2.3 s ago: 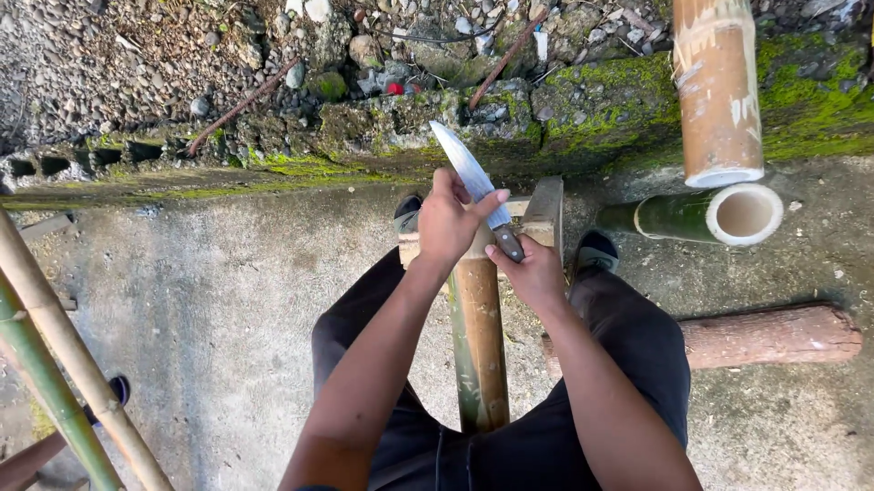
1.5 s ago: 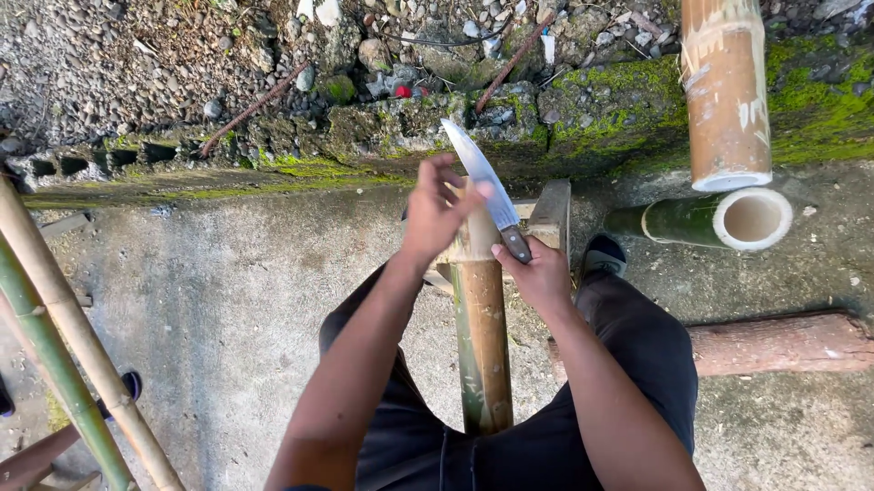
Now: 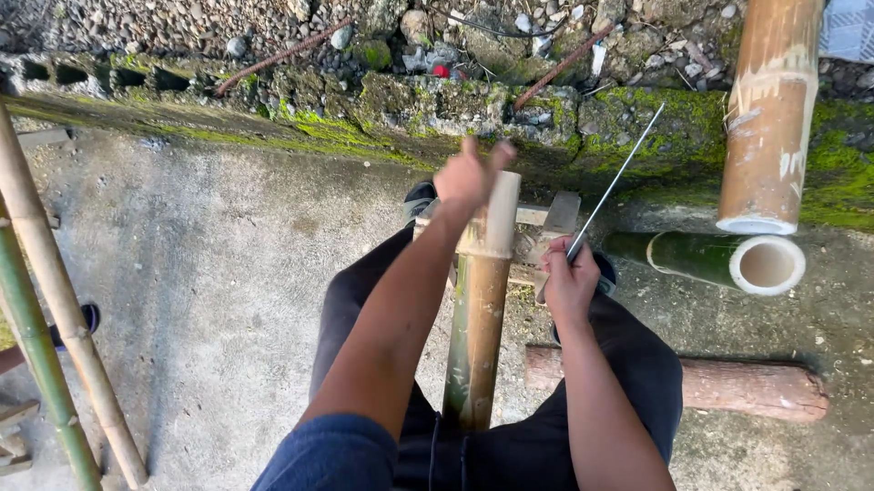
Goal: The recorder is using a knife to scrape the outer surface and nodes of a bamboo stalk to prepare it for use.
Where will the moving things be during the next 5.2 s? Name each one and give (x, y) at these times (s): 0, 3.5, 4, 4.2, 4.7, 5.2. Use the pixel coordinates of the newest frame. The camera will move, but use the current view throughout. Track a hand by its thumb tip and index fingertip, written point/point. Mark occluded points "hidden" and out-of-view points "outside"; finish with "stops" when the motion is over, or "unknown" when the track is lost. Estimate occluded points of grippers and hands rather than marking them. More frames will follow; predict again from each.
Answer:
knife with wooden handle: (601, 205) (342, 307) (394, 207) (360, 206) (512, 172) (499, 115)
left hand: (510, 146)/(468, 144) (367, 327)/(366, 335) (379, 272)/(361, 267) (357, 284)/(348, 276) (489, 204)/(486, 205) (507, 107)/(473, 98)

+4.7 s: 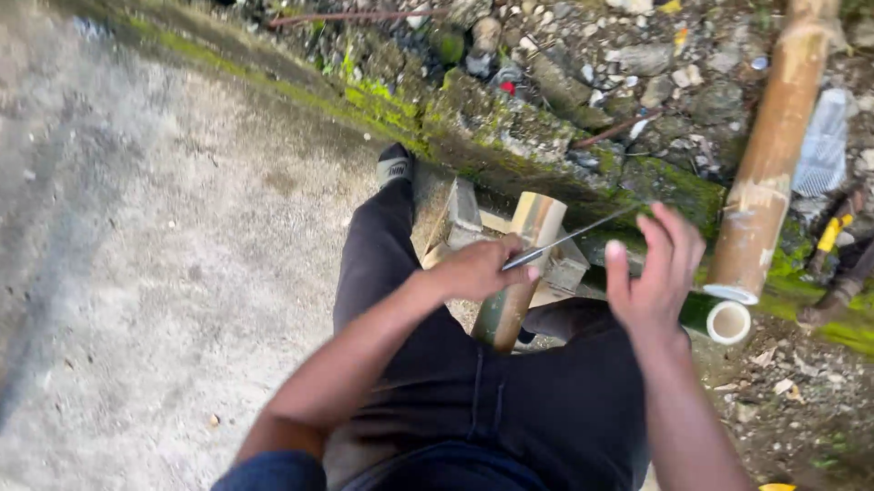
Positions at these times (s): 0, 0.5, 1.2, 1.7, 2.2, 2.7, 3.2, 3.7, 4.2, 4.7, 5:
knife with wooden handle: (553, 244) (515, 180) (516, 166) (513, 171) (507, 173) (511, 166) (515, 167) (509, 174) (519, 168) stops
left hand: (533, 267)/(513, 262) (530, 179)/(496, 158) (534, 168)/(496, 152) (530, 170)/(489, 159) (520, 172)/(482, 163) (526, 165)/(485, 157) (529, 166)/(486, 157) (521, 167)/(484, 164) (521, 157)/(510, 165) (532, 153)/(505, 162) (531, 155)/(502, 166)
right hand: (610, 242)/(632, 224) (554, 171)/(558, 192) (553, 171)/(548, 188) (555, 172)/(548, 188) (550, 175)/(550, 191) (554, 165)/(553, 185) (556, 167)/(555, 187) (553, 167)/(555, 186) (555, 168)/(553, 189) stops

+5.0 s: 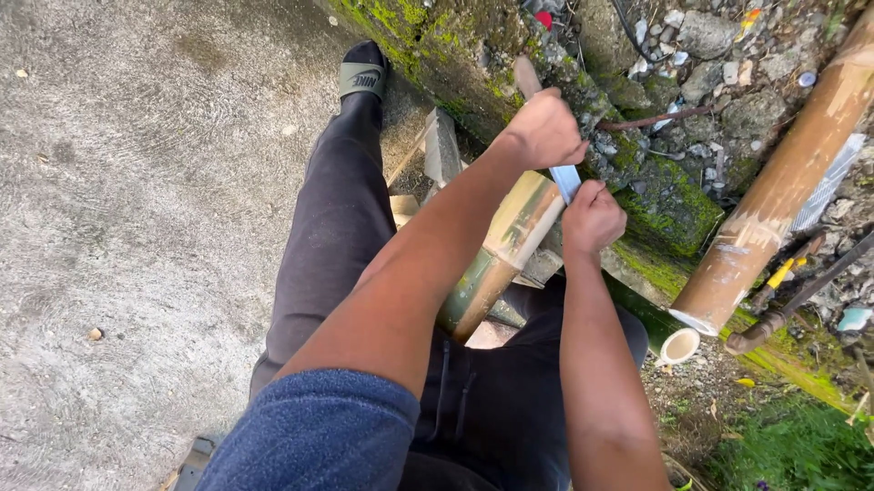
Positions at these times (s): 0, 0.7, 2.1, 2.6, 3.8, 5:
knife with wooden handle: (557, 161) (559, 163) (549, 179) (553, 170) (534, 196) (508, 263)
left hand: (583, 148)/(545, 149) (583, 145)/(547, 151) (570, 160)/(534, 165) (573, 151)/(541, 157) (551, 177)/(522, 184) (524, 245)/(498, 251)
right hand: (601, 178)/(585, 197) (606, 173)/(594, 198) (598, 187)/(587, 207) (603, 175)/(594, 194) (587, 200)/(579, 216) (560, 264)/(554, 278)

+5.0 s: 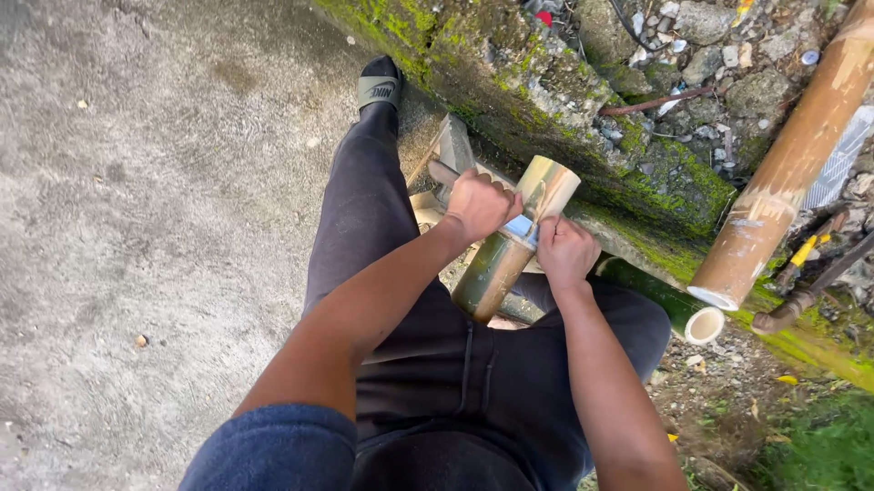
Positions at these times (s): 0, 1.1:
knife with wooden handle: (505, 218) (547, 163)
left hand: (519, 198)/(495, 207) (565, 139)/(541, 148)
right hand: (555, 213)/(553, 229) (594, 159)/(589, 178)

